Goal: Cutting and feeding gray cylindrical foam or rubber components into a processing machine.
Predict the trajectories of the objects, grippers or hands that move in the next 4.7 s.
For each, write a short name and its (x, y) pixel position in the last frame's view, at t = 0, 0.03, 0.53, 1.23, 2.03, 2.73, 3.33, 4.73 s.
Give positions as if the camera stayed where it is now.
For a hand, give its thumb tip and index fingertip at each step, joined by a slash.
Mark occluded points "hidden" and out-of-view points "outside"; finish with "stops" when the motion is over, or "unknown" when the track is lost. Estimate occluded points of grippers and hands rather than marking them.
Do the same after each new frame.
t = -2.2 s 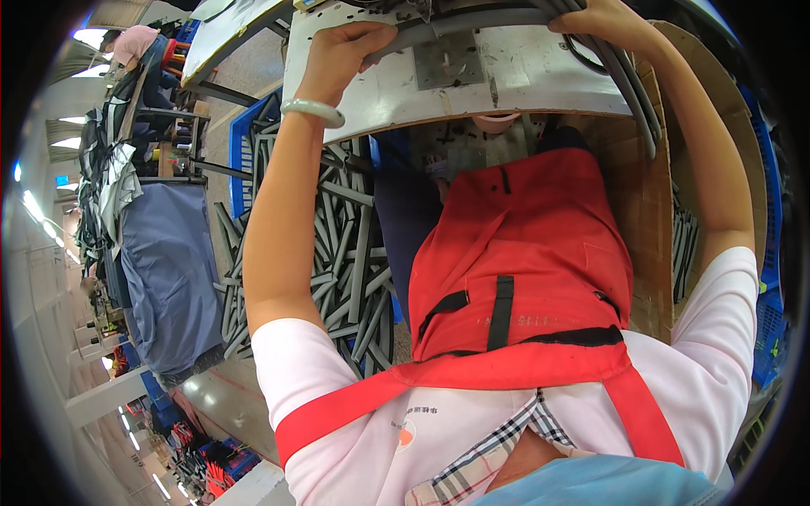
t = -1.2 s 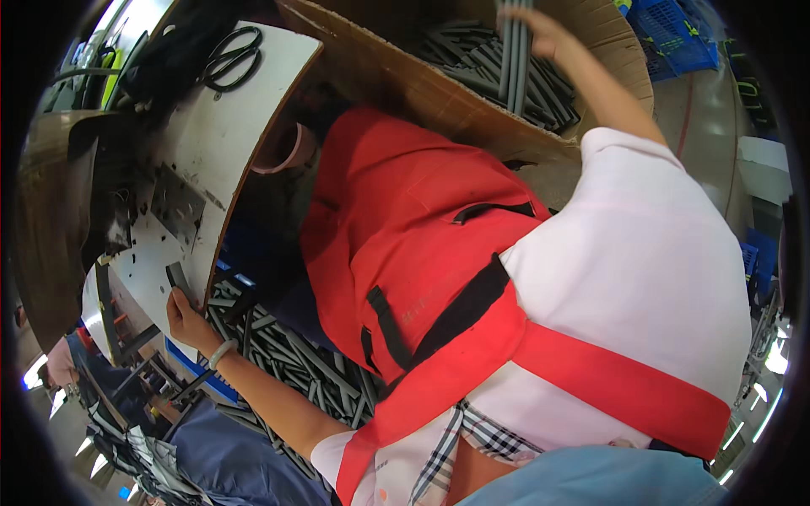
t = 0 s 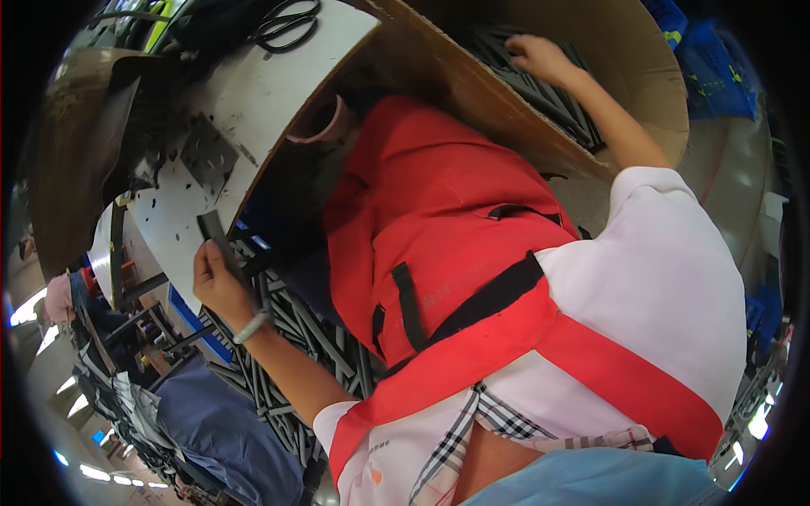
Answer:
chain of linked gray strips: (218, 240) (223, 238) (327, 236) (348, 248) (188, 179) (175, 172) (157, 232) (182, 180)
bundle of gray strips: hidden hidden hidden hidden hidden hidden (240, 41) (228, 65)
left hand: (209, 244)/(216, 239) (216, 246)/(222, 240) (328, 254)/(322, 245) (327, 276)/(341, 278) (180, 192)/(183, 186) (167, 183)/(171, 176) (147, 215)/(150, 205) (176, 191)/(178, 187)
right hand: (512, 60)/(507, 44) (500, 55)/(494, 39) (347, 199)/(333, 199) (374, 205)/(341, 203) (209, 139)/(191, 130) (195, 132)/(180, 123) (207, 121)/(187, 113) (218, 121)/(197, 107)

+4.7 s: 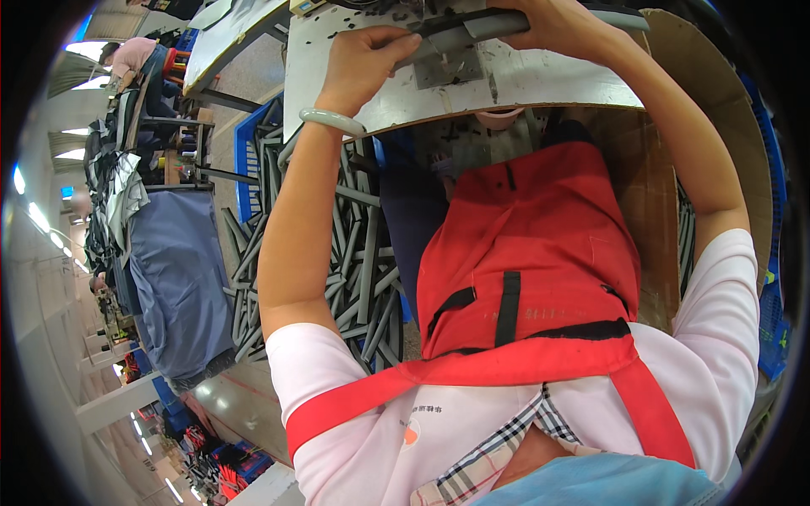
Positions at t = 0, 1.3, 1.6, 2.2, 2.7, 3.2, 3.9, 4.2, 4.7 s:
chain of linked gray strips: (430, 39) (496, 160) (437, 80) (424, 42) (420, 22) (499, 81) (433, 44) (428, 41) (417, 39)
bundle of gray strips: (563, 20) (531, 51) (563, 61) (527, 15) (515, 1) (521, 124) (558, 17) (553, 17) (548, 11)
left hand: (419, 40)/(413, 39) (476, 168)/(473, 154) (428, 84)/(422, 75) (411, 43)/(409, 40) (401, 24)/(407, 24) (498, 59)/(489, 63) (413, 47)/(411, 46) (402, 45)/(403, 43) (395, 44)/(397, 39)
right hand: (515, 40)/(502, 11) (528, 74)/(537, 45) (539, 85)/(535, 43) (516, 45)/outside (507, 27)/outside (442, 178)/(437, 171) (550, 41)/outside (542, 41)/(535, 5) (536, 36)/outside

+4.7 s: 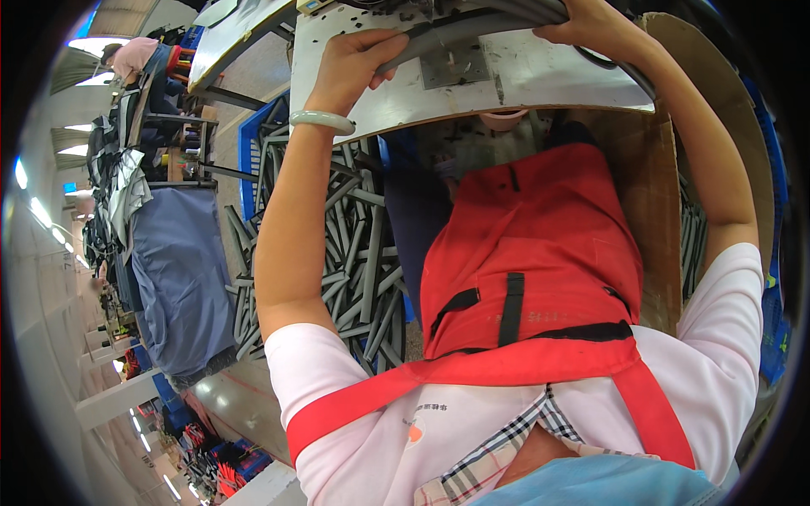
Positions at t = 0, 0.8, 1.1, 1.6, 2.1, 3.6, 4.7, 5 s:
chain of linked gray strips: (424, 39) (421, 28) (351, 71) (389, 178) (436, 59) (351, 86) (444, 45) (434, 36)
bundle of gray strips: (554, 13) (625, 46) (586, 15) (537, 109) (597, 44) (586, 43) (615, 50) (614, 47)
left hand: (403, 43)/(404, 39) (395, 27)/(402, 29) (354, 51)/(362, 50) (439, 121)/(444, 118) (408, 62)/(406, 61) (377, 56)/(380, 54) (423, 48)/(419, 46) (414, 39)/(413, 37)
right hand: (542, 37)/outside (538, 16)/outside (571, 41)/(559, 3) (506, 124)/(486, 98) (566, 54)/(557, 7) (569, 74)/(557, 43) (581, 58)/(575, 36) (572, 43)/(567, 24)

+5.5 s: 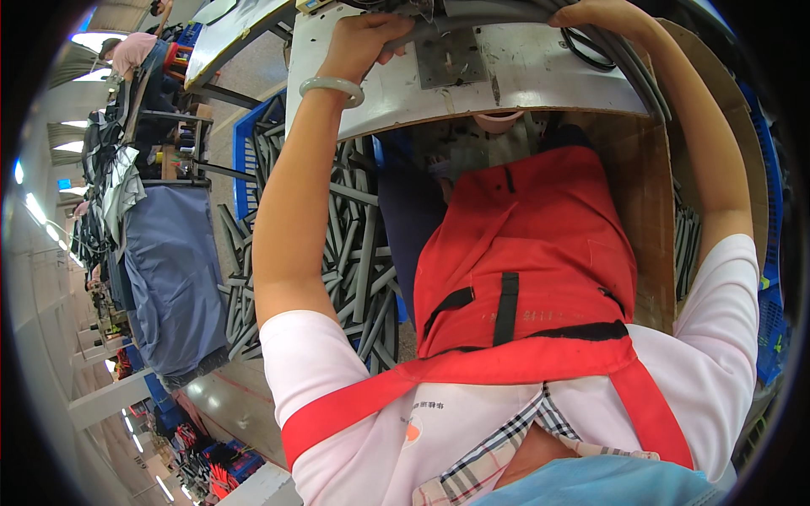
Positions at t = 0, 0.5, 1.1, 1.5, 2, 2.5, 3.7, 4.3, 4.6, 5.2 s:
chain of linked gray strips: (424, 25) (340, 39) (328, 93) (324, 92) (341, 98) (351, 76) (348, 107) (374, 94) (348, 105) (405, 123)
bundle of gray strips: (614, 46) (656, 85) (655, 218) (660, 217) hidden hidden hidden hidden hidden hidden
left hand: (407, 25)/(411, 26) (352, 19)/(359, 19) (325, 87)/(329, 94) (322, 87)/(325, 97) (336, 99)/(338, 100) (343, 90)/(346, 88) (339, 114)/(339, 109) (363, 104)/(362, 102) (337, 114)/(335, 109) (395, 126)/(398, 119)
right hand: (560, 27)/(556, 13) (585, 27)/(580, 9) (661, 216)/(655, 211) (637, 254)/(646, 232) (652, 133)/(651, 110) (694, 415)/(726, 404) unknown

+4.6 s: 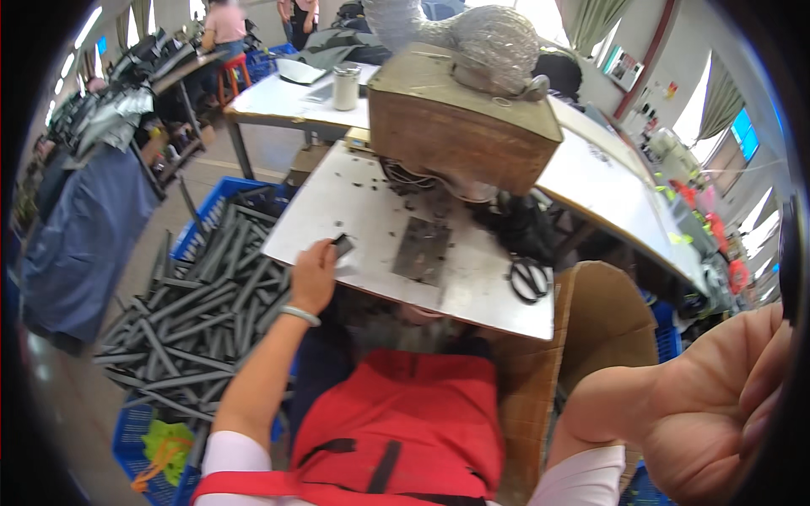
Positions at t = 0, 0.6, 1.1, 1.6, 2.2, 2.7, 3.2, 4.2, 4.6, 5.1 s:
chain of linked gray strips: (340, 248) (383, 292) (428, 408) (406, 382) (397, 393) (431, 261) (432, 244) (394, 325) (426, 269) (431, 243)
bundle of gray strips: hidden hidden hidden hidden hidden hidden hidden (503, 331) (525, 284) (526, 267)
left hand: (330, 249)/(329, 243) (377, 290)/(378, 286) (401, 410)/(405, 403) (394, 380)/(403, 378) (399, 389)/(399, 386) (425, 260)/(422, 258) (428, 241)/(424, 240) (405, 314)/(401, 321) (421, 266)/(417, 265) (426, 240)/(420, 238)
right hand: (672, 431)/(686, 424) (480, 325)/(488, 308) (527, 363)/(511, 364) (454, 424)/(449, 420) (415, 415)/(399, 381) (455, 278)/(461, 259) (457, 257)/(459, 236) (427, 333)/(427, 310) (480, 288)/(490, 259) (479, 265)/(492, 233)

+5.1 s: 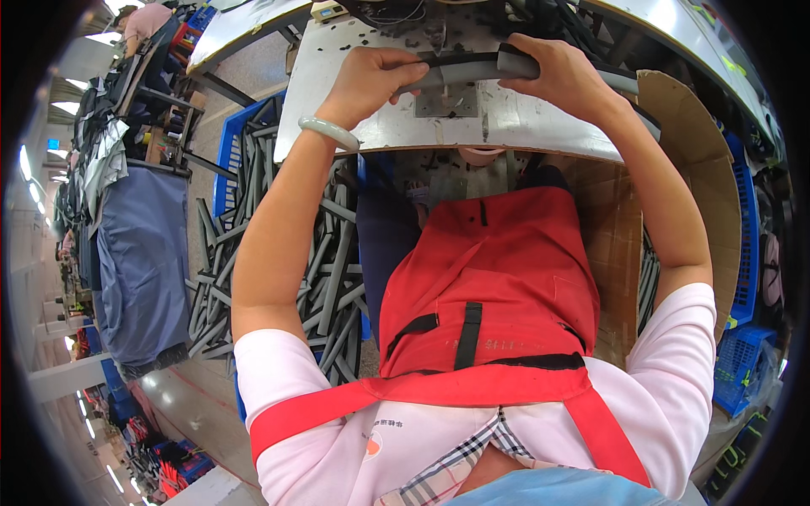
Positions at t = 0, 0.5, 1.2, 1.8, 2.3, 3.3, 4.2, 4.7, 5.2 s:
chain of linked gray strips: (437, 72) (379, 64) (446, 108) (435, 72) (434, 60) (375, 108) (392, 113) (434, 134) (439, 142)
bundle of gray strips: (570, 73) (569, 75) (550, 101) (545, 68) (549, 61) (679, 219) hidden hidden hidden
black scissors: (584, 90) (584, 90) (584, 90) (584, 90) (584, 90) (584, 90) (584, 90) (529, 106) (487, 171)
left hand: (426, 70)/(422, 72) (379, 47)/(382, 46) (422, 118)/(421, 116) (414, 75)/(413, 72) (406, 58)/(412, 55) (374, 101)/(375, 103) (388, 107)/(390, 108) (429, 129)/(430, 119) (433, 137)/(435, 126)
right hand: (508, 81)/(510, 40) (527, 81)/(522, 48) (537, 117)/(529, 73) (523, 79)/(524, 32) (523, 59)/(526, 21) (724, 207)/(718, 205) (639, 191)/(638, 187) (551, 134)/(542, 106) (477, 209)/(494, 174)

